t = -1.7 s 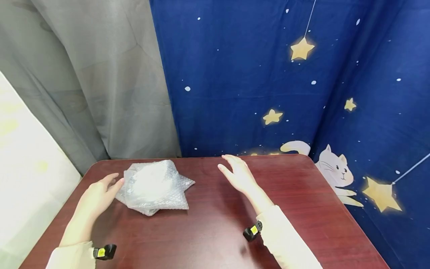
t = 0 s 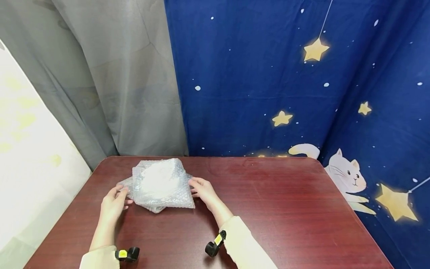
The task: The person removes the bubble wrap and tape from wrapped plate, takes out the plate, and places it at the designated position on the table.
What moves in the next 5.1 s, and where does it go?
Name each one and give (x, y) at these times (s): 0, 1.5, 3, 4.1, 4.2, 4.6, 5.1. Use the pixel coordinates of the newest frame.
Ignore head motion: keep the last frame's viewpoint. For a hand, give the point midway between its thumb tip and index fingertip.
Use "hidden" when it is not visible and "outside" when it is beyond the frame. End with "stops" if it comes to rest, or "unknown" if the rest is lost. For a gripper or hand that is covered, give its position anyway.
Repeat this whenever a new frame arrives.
white plate with green lettered rim: (161, 182) (162, 181) (173, 183) (201, 190) (204, 192) (214, 195) (223, 200)
bubble wrap sheet: (163, 185) (163, 184) (175, 184) (204, 192) (207, 193) (215, 198) (223, 203)
left hand: (119, 187) (135, 193) (147, 192) (176, 199) (179, 200) (189, 204) (197, 210)
right hand: (186, 181) (179, 182) (191, 184) (220, 193) (223, 195) (232, 201) (240, 206)

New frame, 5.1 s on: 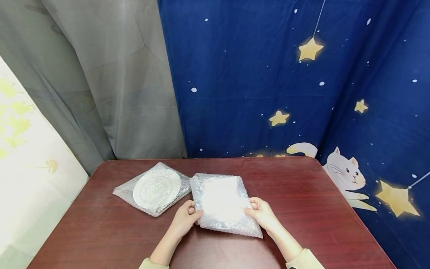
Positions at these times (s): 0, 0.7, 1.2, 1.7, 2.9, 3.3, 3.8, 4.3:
white plate with green lettered rim: (222, 201) (230, 205) stops
bubble wrap sheet: (223, 204) (230, 208) stops
left hand: (197, 212) (204, 213) stops
right hand: (240, 206) (249, 213) (251, 214) (250, 214) (246, 197) (231, 194) (213, 197) (208, 202)

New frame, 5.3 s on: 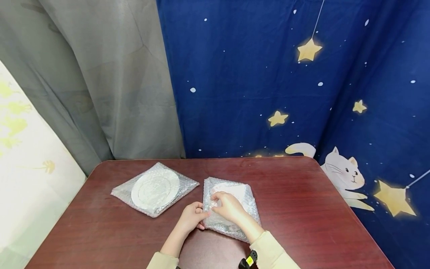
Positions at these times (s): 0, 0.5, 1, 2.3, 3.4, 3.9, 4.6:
right hand: (208, 205) (209, 206) (210, 202) (219, 203) (239, 201) (259, 195) (278, 189)

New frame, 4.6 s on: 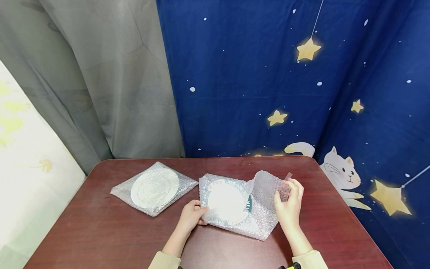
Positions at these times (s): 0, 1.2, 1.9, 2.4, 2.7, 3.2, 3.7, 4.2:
left hand: (203, 208) (203, 208) (202, 208) (203, 208) (202, 208) (202, 201) (211, 202) (214, 208)
right hand: (277, 188) (280, 190) (271, 189) (264, 190) (262, 187) (259, 182) stops

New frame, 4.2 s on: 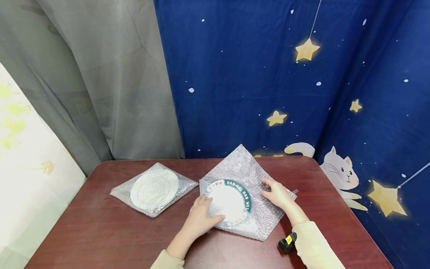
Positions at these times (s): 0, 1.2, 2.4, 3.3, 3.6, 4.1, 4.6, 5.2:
left hand: (214, 209) (207, 205) (185, 203) (176, 201) (180, 205) (185, 216) (190, 214) (193, 215)
right hand: (257, 185) (256, 190) (254, 202) (254, 216) stops

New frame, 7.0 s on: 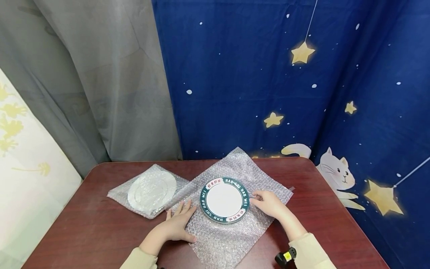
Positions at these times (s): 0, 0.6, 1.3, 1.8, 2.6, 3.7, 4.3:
white plate with green lettered rim: (224, 200) (225, 200) (224, 199) (226, 199) (237, 190) (272, 174) (280, 175)
right hand: (247, 198) (243, 199) (243, 203) (244, 202) (255, 198) (285, 189) (292, 190)

